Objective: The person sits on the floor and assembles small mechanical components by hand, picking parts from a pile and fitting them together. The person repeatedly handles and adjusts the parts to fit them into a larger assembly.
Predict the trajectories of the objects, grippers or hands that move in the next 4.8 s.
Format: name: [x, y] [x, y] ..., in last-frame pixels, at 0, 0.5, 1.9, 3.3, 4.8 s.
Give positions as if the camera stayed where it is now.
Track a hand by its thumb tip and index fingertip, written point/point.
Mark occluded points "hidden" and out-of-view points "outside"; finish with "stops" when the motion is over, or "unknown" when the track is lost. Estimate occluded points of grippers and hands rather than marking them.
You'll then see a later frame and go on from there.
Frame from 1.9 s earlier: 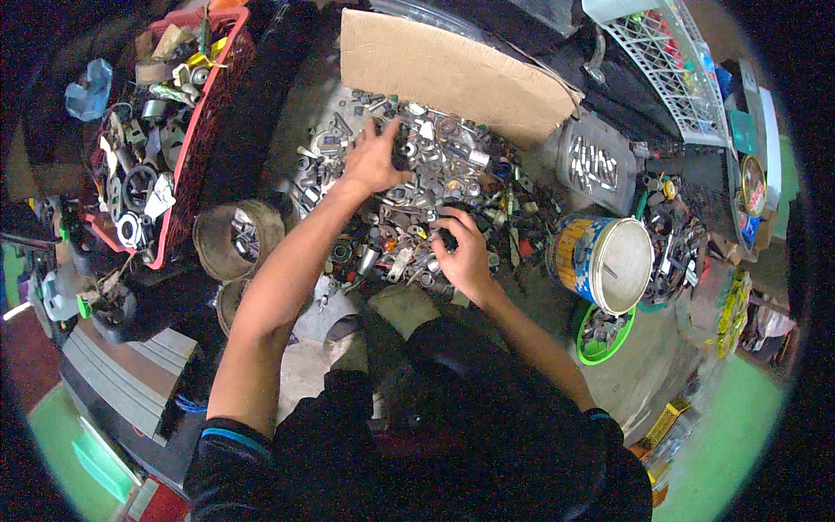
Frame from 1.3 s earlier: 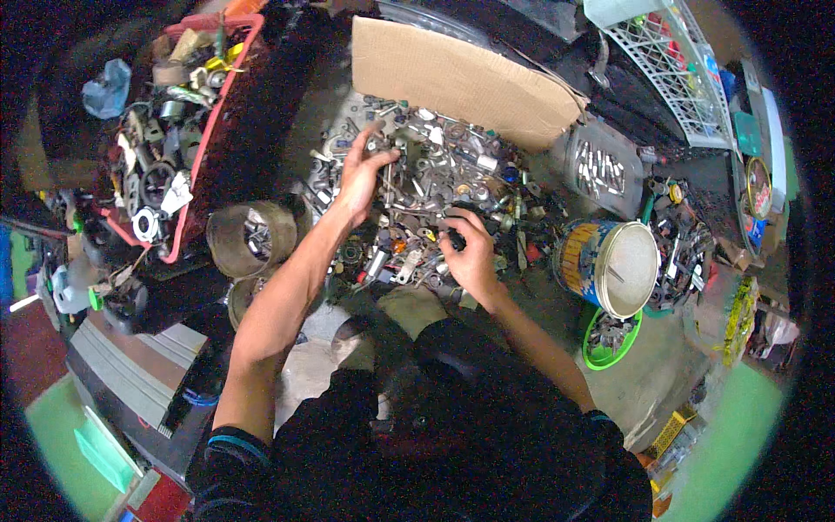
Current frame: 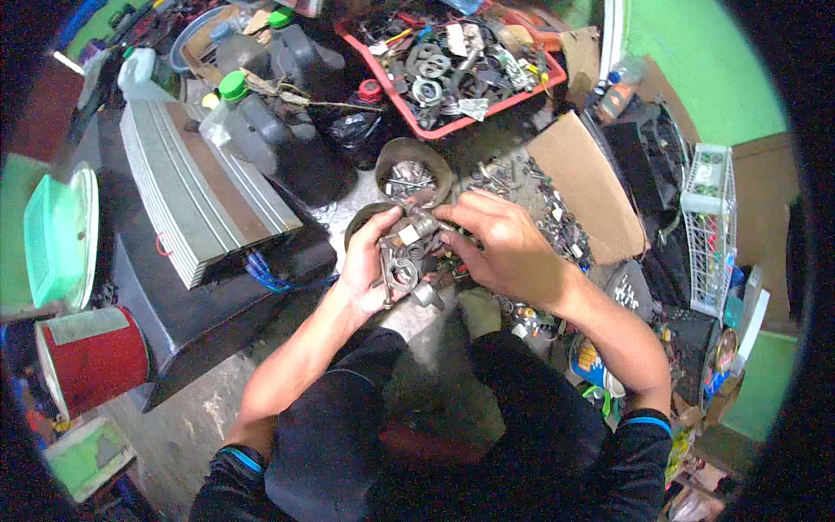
handful of mixed metal parts: [411, 248] [370, 259] [359, 244] [309, 237] [352, 239]
short silver metal cylinder: [424, 295] [386, 293] [390, 285] [438, 201] hidden
large silver notched washer: [403, 273] [360, 278] [354, 267] [308, 257] [355, 252]
thin steel bolt: [444, 224] [426, 187] hidden hidden hidden
left hand: [393, 208]/[425, 199] [347, 229]/[385, 228] [337, 204]/[363, 189] [292, 206]/[303, 192] [335, 216]/[364, 207]
right hand: [450, 239]/[443, 216] [442, 203]/[436, 188] [421, 273]/[399, 255] [454, 215]/[455, 210] [419, 235]/[426, 216]

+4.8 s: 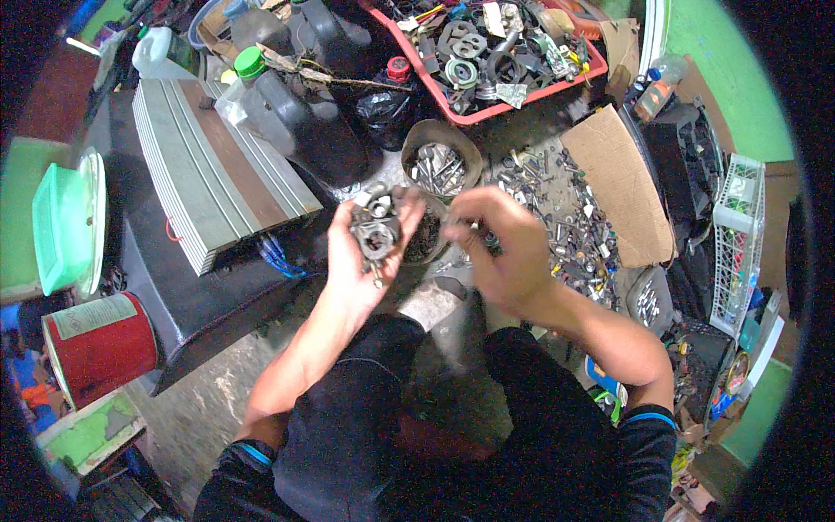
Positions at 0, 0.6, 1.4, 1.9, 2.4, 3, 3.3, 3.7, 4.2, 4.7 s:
handful of mixed metal parts: [374, 226] [344, 210] [694, 425] [641, 464] [552, 492] [323, 408] [305, 394] [258, 370] [254, 364] [260, 367]
large silver notched washer: [377, 240] [342, 226] [665, 470] [630, 478] [531, 502] [334, 423] [306, 440] [355, 325] [409, 225] hidden
small silver metal fitting: [450, 222] [515, 224] [584, 445] hidden hidden hidden hidden hidden hidden hidden
left hand: [357, 201]/[388, 193] [323, 190]/[358, 174] [721, 429]/[740, 372] [668, 453]/[675, 437] [568, 495]/[612, 464] [266, 377]/[309, 358] [255, 357]/[292, 352] [217, 340]/[255, 330] [213, 336]/[246, 320] [218, 340]/[251, 318]
right hand: [447, 229]/[455, 209] [519, 237]/[512, 220] [581, 444]/[588, 442] [569, 439]/[575, 438] [664, 489]/[670, 482] outside/[379, 517] [341, 483]/[310, 481] [361, 350]/[364, 309] [421, 234]/[426, 200] [398, 275]/[382, 238]

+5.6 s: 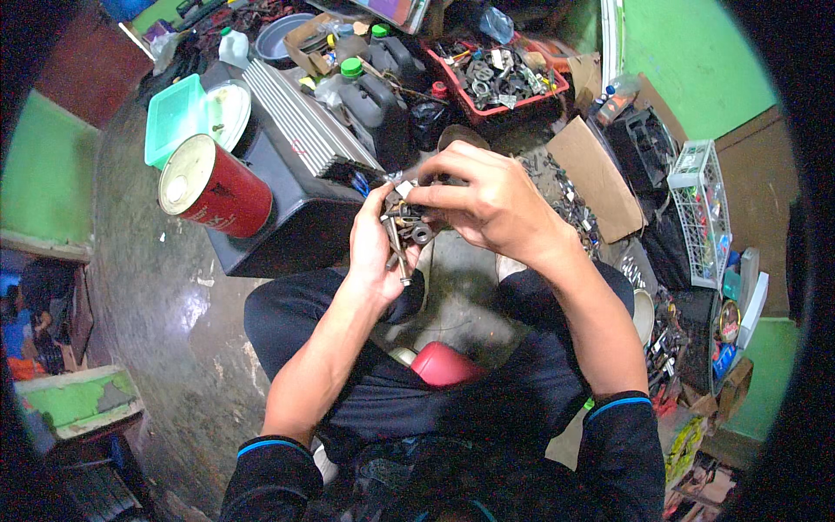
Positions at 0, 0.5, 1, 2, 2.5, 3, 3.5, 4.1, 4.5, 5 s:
handful of mixed metal parts: [406, 219] [415, 224] [413, 220] [366, 199] [378, 205] [381, 207] [404, 217] [410, 216] [414, 220] [404, 217]
short silver flanged bolt: hidden hidden [435, 183] [490, 151] hidden hidden hidden hidden hidden hidden
small dark coil spring: hidden hidden hidden hidden hidden hidden hidden [438, 188] [526, 99] hidden
left hand: [384, 184]/[411, 186] [401, 182]/[432, 184] [401, 178]/[433, 180] [346, 171]/[376, 161] [359, 175]/[390, 166] [360, 175]/[393, 161] [384, 179]/[417, 169] [389, 177]/[423, 175] [397, 183]/[428, 181] [388, 179]/[420, 177]
right hand: [440, 216]/[417, 190] [449, 217]/[427, 187] [445, 198]/[432, 178] [489, 165]/[490, 144] [490, 159]/[490, 146] [481, 140]/[479, 125] [436, 229]/[422, 196] [445, 200]/[439, 175] [524, 106]/[516, 93] [498, 192]/[494, 184]

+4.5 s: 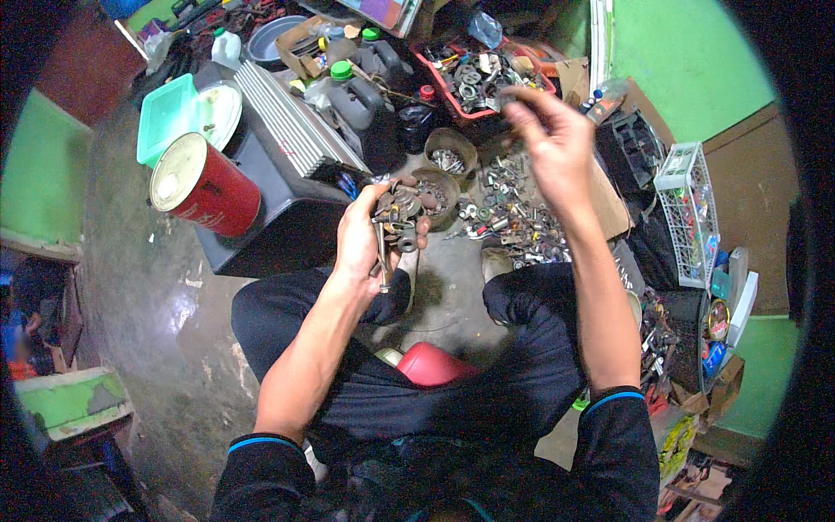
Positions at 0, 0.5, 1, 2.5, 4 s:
handful of mixed metal parts: [399, 218] [389, 216] [386, 211] [408, 226] [358, 207]
small steel bolt: hidden hidden hidden [425, 217] [455, 159]
left hand: [382, 182]/[412, 181] [373, 178]/[405, 176] [368, 178]/[403, 171] [391, 187]/[420, 188] [339, 186]/[368, 181]
right hand: [506, 106]/[499, 93] [483, 192]/[479, 184] [482, 144]/[481, 124] [435, 235]/[425, 192] [461, 169]/[454, 151]

